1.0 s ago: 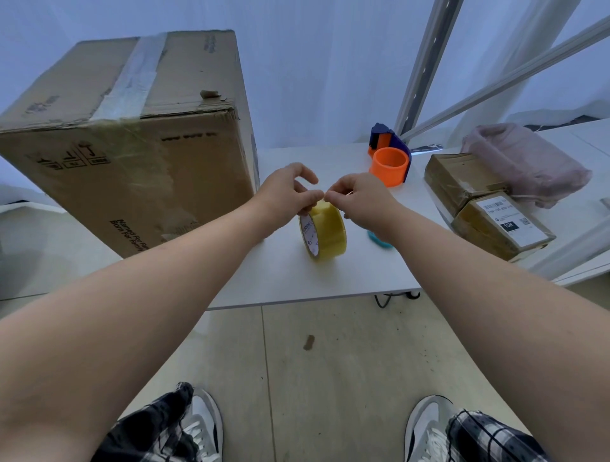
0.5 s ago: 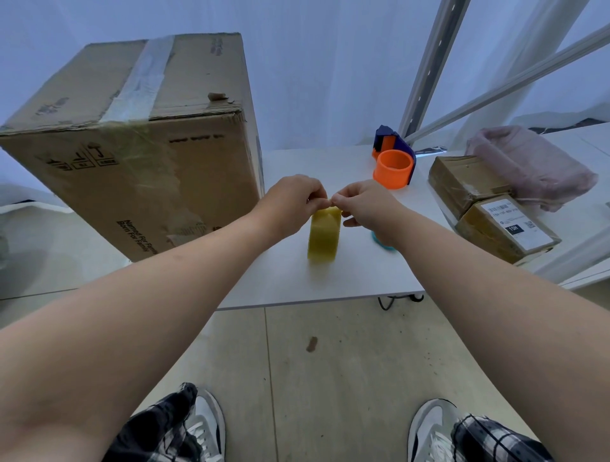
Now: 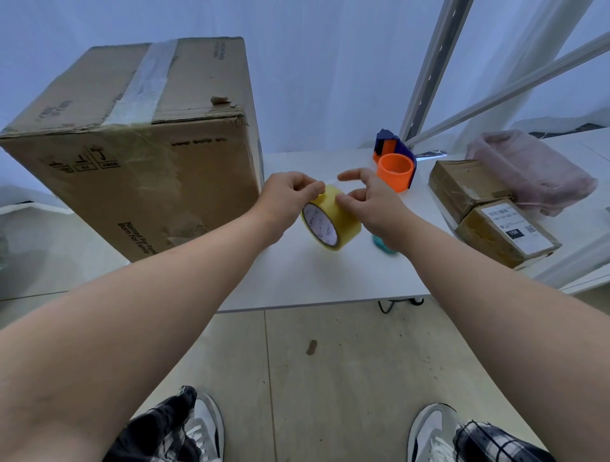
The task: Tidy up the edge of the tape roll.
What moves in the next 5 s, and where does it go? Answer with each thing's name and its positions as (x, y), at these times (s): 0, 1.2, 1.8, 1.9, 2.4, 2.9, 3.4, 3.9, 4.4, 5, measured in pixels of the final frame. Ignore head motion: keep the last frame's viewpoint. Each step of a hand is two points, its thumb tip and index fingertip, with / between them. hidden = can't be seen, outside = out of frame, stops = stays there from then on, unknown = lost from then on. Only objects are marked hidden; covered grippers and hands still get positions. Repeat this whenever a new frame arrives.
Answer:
yellow tape roll: (331, 219) (349, 227) (346, 212) (355, 214) (367, 219) (367, 216) (362, 214) (344, 227) (349, 192) (347, 202)
left hand: (321, 182)/(321, 188) (329, 189)/(329, 184) (324, 171)/(321, 193) (329, 171)/(326, 195) (333, 176)/(326, 174) (343, 197)/(335, 197) (325, 180)/(327, 180) (340, 171)/(333, 183) (351, 187)/(349, 187) (344, 207)/(346, 206)
right hand: (335, 192)/(335, 178) (341, 195)/(339, 179) (327, 199)/(330, 174) (332, 197)/(336, 172) (346, 192)/(340, 189) (343, 186)/(339, 183) (337, 195)/(343, 170) (328, 177)/(317, 187) (356, 156)/(353, 154) (368, 175)/(366, 165)

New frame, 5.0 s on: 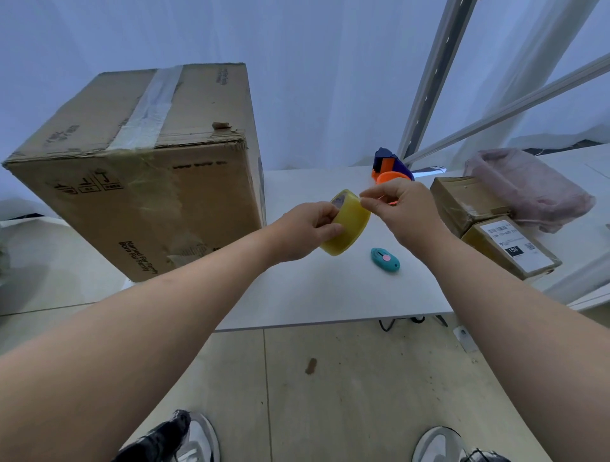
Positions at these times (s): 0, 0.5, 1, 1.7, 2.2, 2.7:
yellow tape roll: (344, 222) (345, 219) (297, 193) (296, 198) (298, 198) (306, 185)
teal mini box cutter: (385, 259) (385, 259) (385, 259) (385, 259) (365, 226) (349, 199)
left hand: (341, 226)/(344, 225) (343, 220)/(343, 218) (314, 196)/(308, 193) (325, 201)/(308, 194) (294, 211)/(305, 198) (299, 196)/(314, 185)
right hand: (365, 195)/(363, 186) (367, 200)/(373, 193) (372, 195)/(367, 199) (361, 206)/(357, 206) (358, 232)/(366, 220) (341, 201)/(354, 193)

